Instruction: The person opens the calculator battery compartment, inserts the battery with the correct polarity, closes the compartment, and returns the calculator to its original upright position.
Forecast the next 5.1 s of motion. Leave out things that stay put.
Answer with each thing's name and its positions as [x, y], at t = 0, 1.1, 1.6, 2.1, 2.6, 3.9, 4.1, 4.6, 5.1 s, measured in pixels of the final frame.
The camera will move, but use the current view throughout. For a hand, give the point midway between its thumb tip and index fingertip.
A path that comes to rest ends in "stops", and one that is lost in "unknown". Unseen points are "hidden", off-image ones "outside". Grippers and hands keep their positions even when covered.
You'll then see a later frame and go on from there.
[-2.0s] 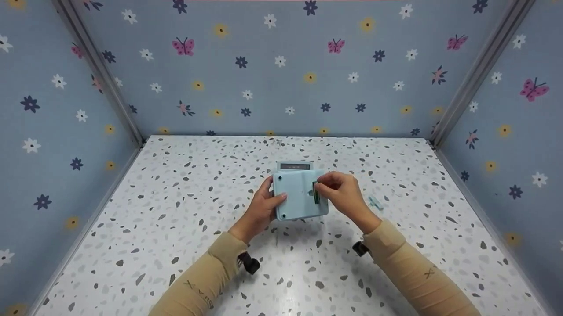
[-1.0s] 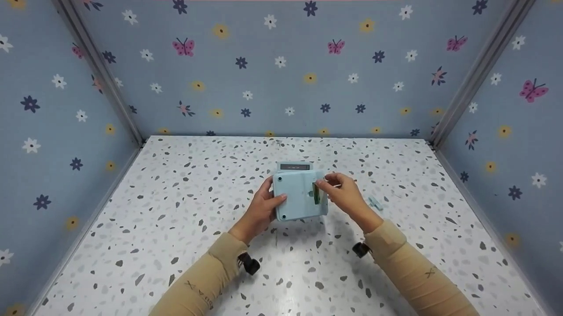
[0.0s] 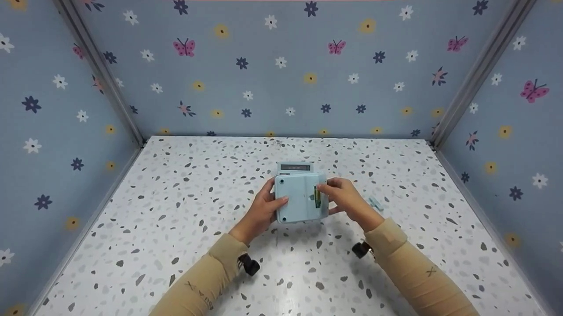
right hand: [311, 180] [312, 181] [314, 179] [321, 176] [335, 172] [361, 180] [362, 183] [368, 187] [369, 191]

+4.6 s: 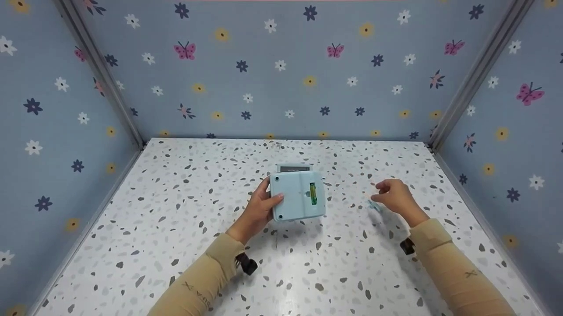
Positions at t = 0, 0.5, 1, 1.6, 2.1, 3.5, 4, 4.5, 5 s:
small light blue battery cover: [375, 206] [375, 206] [375, 205] [374, 204] [373, 204] [370, 198] [363, 193] [358, 191] [351, 191]
right hand: [367, 188] [368, 193] [368, 196] [368, 198] [367, 199] [363, 191] [355, 186] [349, 185] [344, 184]

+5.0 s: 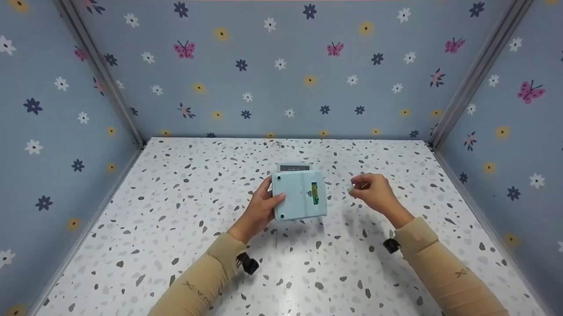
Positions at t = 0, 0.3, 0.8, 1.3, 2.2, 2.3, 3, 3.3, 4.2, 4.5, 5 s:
small light blue battery cover: [351, 190] [347, 189] [337, 191] [327, 192] [318, 191] [318, 191] [317, 192] [316, 191] [317, 194] stops
right hand: [344, 183] [339, 183] [330, 185] [320, 185] [310, 186] stops

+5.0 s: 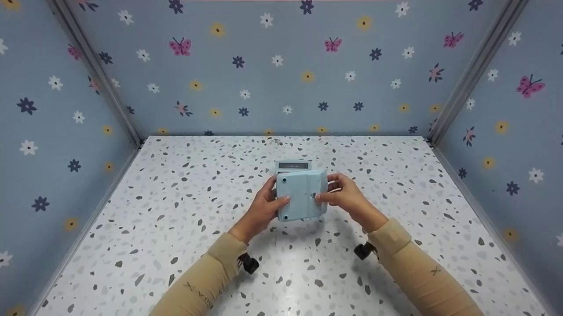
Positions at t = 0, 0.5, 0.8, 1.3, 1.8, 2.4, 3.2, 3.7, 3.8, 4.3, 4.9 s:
light blue calculator: [302, 195] [303, 195] [304, 195] [306, 195] [309, 198] [312, 197] [313, 198] [315, 199] [316, 199] [319, 200] [324, 199]
left hand: [283, 180] [288, 182] [290, 184] [293, 188] [301, 197] [305, 207] [307, 213] [305, 211] [303, 209] [293, 200] [297, 206]
right hand: [313, 184] [314, 181] [315, 180] [318, 176] [319, 177] [322, 177] [323, 181] [326, 181] [326, 181] [331, 181] [335, 180]

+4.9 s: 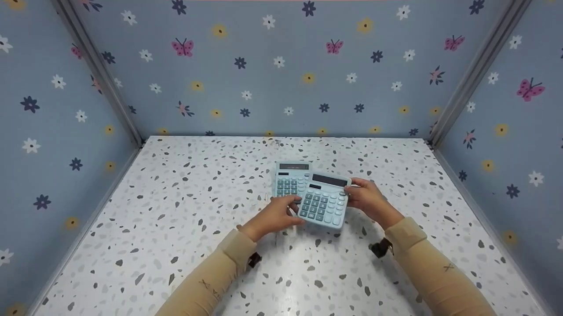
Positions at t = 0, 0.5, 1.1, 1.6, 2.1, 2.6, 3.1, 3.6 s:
light blue calculator: [325, 200] [330, 196] [337, 195] [340, 197] [340, 200] [340, 200] [339, 197] [339, 190]
left hand: [297, 207] [304, 204] [313, 205] [317, 207] [317, 210] [317, 212] [316, 211] [317, 203]
right hand: [336, 181] [342, 179] [346, 176] [350, 179] [350, 181] [350, 180] [347, 177] [347, 170]

